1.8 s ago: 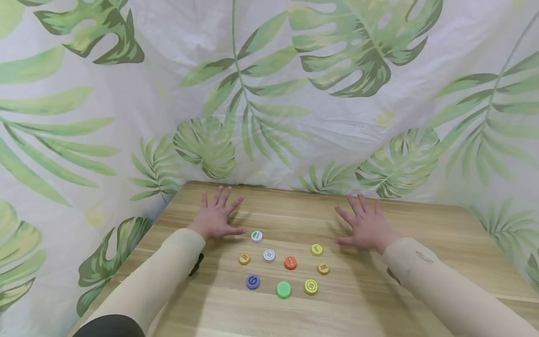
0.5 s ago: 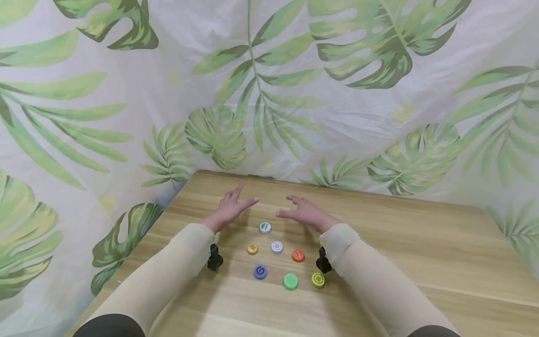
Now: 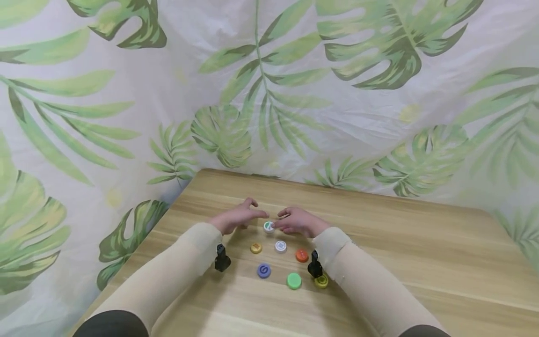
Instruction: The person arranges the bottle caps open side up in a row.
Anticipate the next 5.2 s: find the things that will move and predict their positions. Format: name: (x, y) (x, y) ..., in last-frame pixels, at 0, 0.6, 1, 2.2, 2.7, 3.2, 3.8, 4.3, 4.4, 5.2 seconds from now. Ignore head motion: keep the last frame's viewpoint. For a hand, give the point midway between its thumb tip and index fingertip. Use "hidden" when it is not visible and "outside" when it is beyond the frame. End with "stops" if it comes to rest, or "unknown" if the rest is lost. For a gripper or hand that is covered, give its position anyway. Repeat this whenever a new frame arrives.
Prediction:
white bottle cap with green logo: (269, 227) (271, 226) (270, 226) (272, 202) (273, 204) (275, 210) stops
left hand: (253, 210) (257, 224) (257, 224) (259, 201) (258, 198) (261, 204) (264, 206) (261, 211) (261, 215) (296, 232)
right hand: (266, 220) (265, 227) (265, 228) (267, 202) (271, 198) (271, 208) (272, 210) (274, 214) (277, 217) (322, 230)

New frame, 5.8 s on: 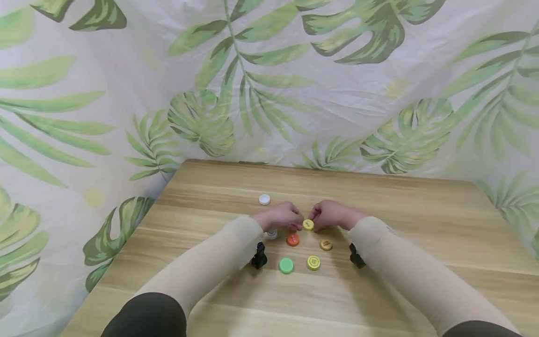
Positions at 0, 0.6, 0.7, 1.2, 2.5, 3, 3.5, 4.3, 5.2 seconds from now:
small yellow bottle cap: (308, 225) (299, 222) (296, 220) (286, 203) (280, 194) (281, 198) (278, 199) (274, 202) (274, 202)
left hand: (292, 221) (285, 218) (283, 215) (273, 202) (269, 187) (271, 191) (264, 185) (253, 189) (259, 214)
right hand: (304, 225) (293, 223) (291, 221) (279, 204) (275, 194) (275, 199) (273, 198) (269, 199) (262, 232)

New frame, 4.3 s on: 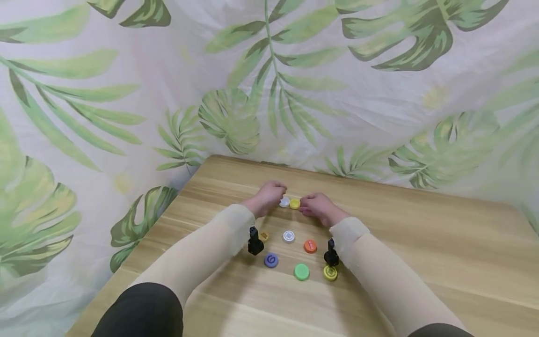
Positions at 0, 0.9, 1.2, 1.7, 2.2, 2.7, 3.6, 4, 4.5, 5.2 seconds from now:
white bottle cap with gray print: (289, 236) (288, 230) (290, 226) (296, 223) (297, 222) (297, 222) (297, 217) (298, 210) (302, 196) (307, 197)
left hand: (275, 190) (280, 216) (279, 213) (282, 213) (284, 216) (284, 217) (285, 211) (286, 204) (287, 191) (291, 190)
right hand: (290, 201) (281, 233) (284, 227) (290, 224) (290, 224) (290, 224) (291, 218) (291, 210) (296, 193) (303, 193)

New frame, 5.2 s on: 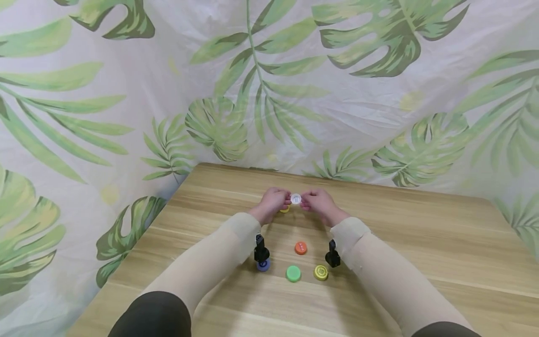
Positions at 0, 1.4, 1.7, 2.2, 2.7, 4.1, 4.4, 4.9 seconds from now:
red-orange bottle cap: (301, 248) (301, 248) (301, 248) (301, 248) (301, 248) (308, 229) stops
left hand: (279, 193) (274, 192) (270, 194) (273, 203) (282, 227) (294, 224) stops
right hand: (292, 196) (293, 208) (292, 208) (290, 209) (288, 232) (302, 230) stops

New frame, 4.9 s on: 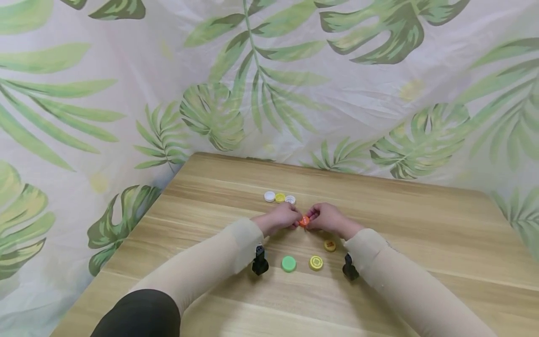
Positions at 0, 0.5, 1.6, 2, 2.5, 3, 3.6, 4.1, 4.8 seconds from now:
red-orange bottle cap: (304, 221) (303, 221) (303, 210) (303, 199) (306, 195) (307, 199) (305, 203) stops
left hand: (292, 218) (292, 217) (290, 205) (289, 193) (291, 186) (294, 190) (295, 189) (278, 189) (295, 220)
right hand: (297, 223) (295, 222) (295, 209) (298, 197) (301, 192) (301, 196) (301, 200) (298, 200) (309, 210)

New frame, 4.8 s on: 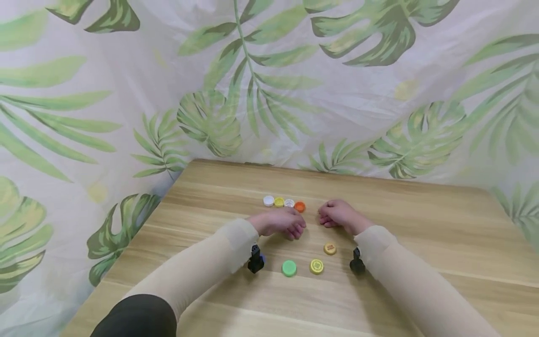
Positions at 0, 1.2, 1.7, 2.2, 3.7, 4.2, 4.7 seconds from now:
golden bottle cap: (330, 248) (323, 239) (319, 231) (314, 224) (314, 209) stops
left hand: (294, 224) (306, 229) (306, 225) (299, 217) (300, 204) (303, 203) (306, 202)
right hand: (308, 213) (318, 236) (315, 230) (308, 225) (307, 205) stops

